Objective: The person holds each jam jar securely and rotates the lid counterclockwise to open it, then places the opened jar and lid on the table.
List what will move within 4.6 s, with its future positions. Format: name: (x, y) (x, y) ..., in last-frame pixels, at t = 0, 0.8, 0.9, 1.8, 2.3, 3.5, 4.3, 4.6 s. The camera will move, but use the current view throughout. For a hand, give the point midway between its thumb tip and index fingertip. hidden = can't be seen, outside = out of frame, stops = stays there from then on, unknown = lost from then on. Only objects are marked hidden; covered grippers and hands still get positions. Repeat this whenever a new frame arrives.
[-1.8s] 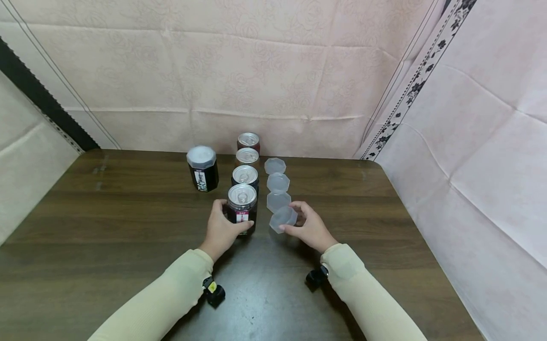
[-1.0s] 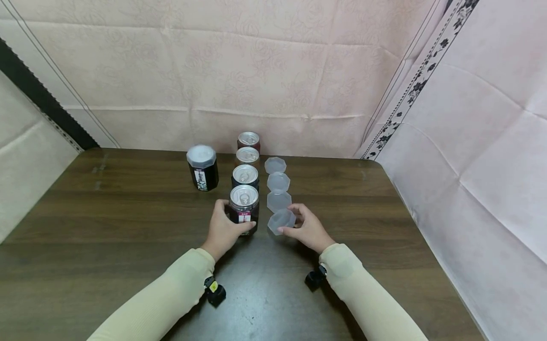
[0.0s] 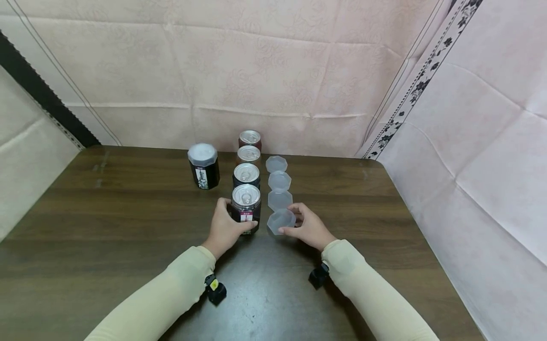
left hand: (243, 212) (243, 214) (243, 214) (243, 211) (242, 212) (237, 211) (214, 203) (201, 199)
right hand: (282, 220) (284, 221) (283, 221) (282, 221) (281, 222) (288, 210) stops

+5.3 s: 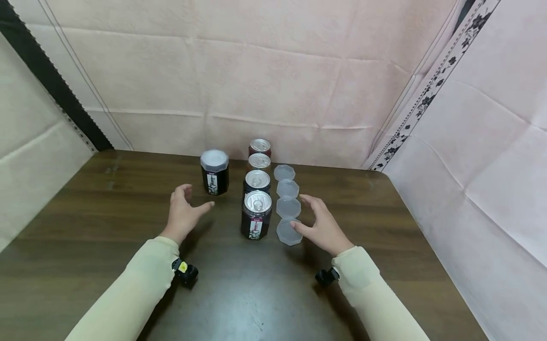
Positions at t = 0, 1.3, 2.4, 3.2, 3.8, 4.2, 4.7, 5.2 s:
left hand: (199, 194) (202, 181) (205, 177) (211, 174) stops
right hand: (294, 210) (278, 202) (264, 193) (253, 188) (247, 186) stops

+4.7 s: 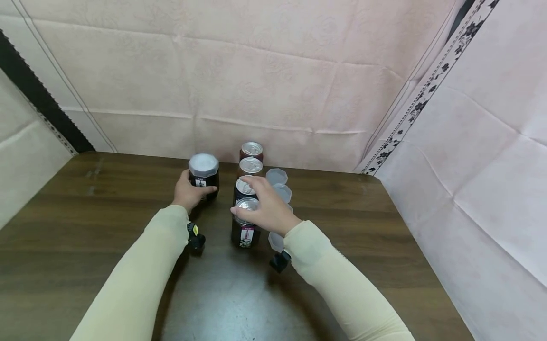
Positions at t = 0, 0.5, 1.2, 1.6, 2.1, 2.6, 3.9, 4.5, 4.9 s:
black jam jar with white label: (204, 179) (202, 179) (198, 182) (198, 186) (198, 190) (197, 201) (216, 224) (220, 229) (223, 232)
clear octagonal plastic lid: (203, 164) (201, 165) (197, 166) (195, 169) (195, 174) (197, 185) (219, 211) (228, 221) (232, 226)
left hand: (202, 178) (201, 178) (196, 180) (195, 184) (195, 188) (196, 198) (215, 224) (221, 229) (226, 235)
right hand: (235, 193) (237, 192) (236, 192) (235, 190) (233, 191) (229, 194) (225, 208) (221, 213) (220, 220)

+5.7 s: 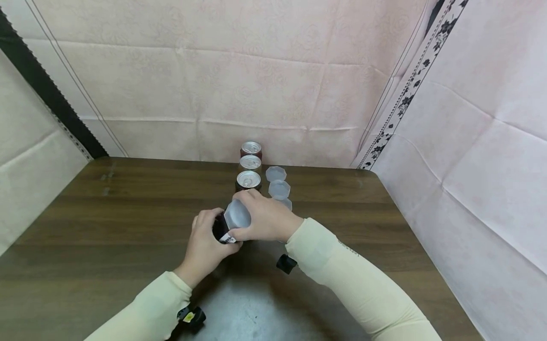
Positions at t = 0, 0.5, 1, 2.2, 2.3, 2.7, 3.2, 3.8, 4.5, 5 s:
black jam jar with white label: (229, 225) (236, 233) (242, 239) (248, 242) (248, 243) (247, 245) (247, 249) (247, 254) (246, 257) (245, 262)
clear octagonal plastic lid: (238, 216) (245, 223) (253, 229) (259, 232) (259, 233) (259, 235) (260, 239) (261, 244) (262, 246) (263, 249)
left hand: (231, 227) (238, 237) (245, 243) (250, 244) (250, 244) (249, 246) (250, 250) (250, 254) stops
right hand: (230, 215) (237, 225) (243, 231) (250, 235) (250, 235) (250, 238) (251, 242) (251, 247) (251, 251) (252, 253)

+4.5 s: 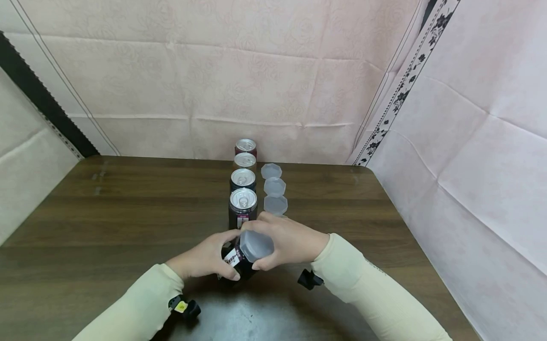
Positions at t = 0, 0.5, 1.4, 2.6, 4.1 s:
black jam jar with white label: (241, 257) (240, 261) (241, 262) (246, 251) (249, 243)
clear octagonal plastic lid: (256, 245) (258, 248) (259, 248) (263, 240) (263, 231)
left hand: (244, 254) (242, 256) (242, 257) (246, 251) (249, 243)
right hand: (246, 250) (247, 252) (250, 251) (249, 239) (252, 232)

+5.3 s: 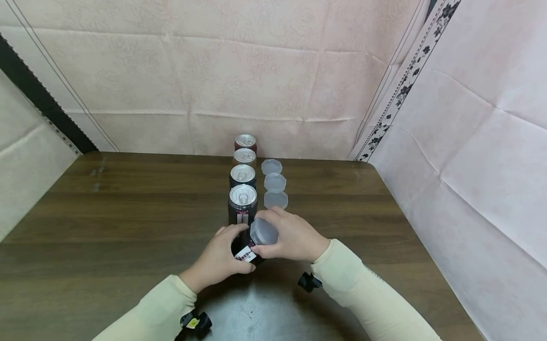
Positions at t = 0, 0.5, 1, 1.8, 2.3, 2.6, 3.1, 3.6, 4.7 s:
black jam jar with white label: (250, 244) (249, 247) (250, 252) (240, 240) (237, 238) (236, 237) (238, 237) (239, 236) (237, 232)
clear octagonal plastic lid: (264, 232) (265, 234) (271, 227) (293, 208) (294, 211) (295, 213) (297, 216) (298, 219) (295, 226)
left hand: (250, 246) (249, 248) (248, 253) (239, 242) (237, 238) stops
right hand: (253, 233) (253, 236) (261, 225) (283, 209) (285, 212) (286, 215) (287, 216) (290, 219) (290, 223)

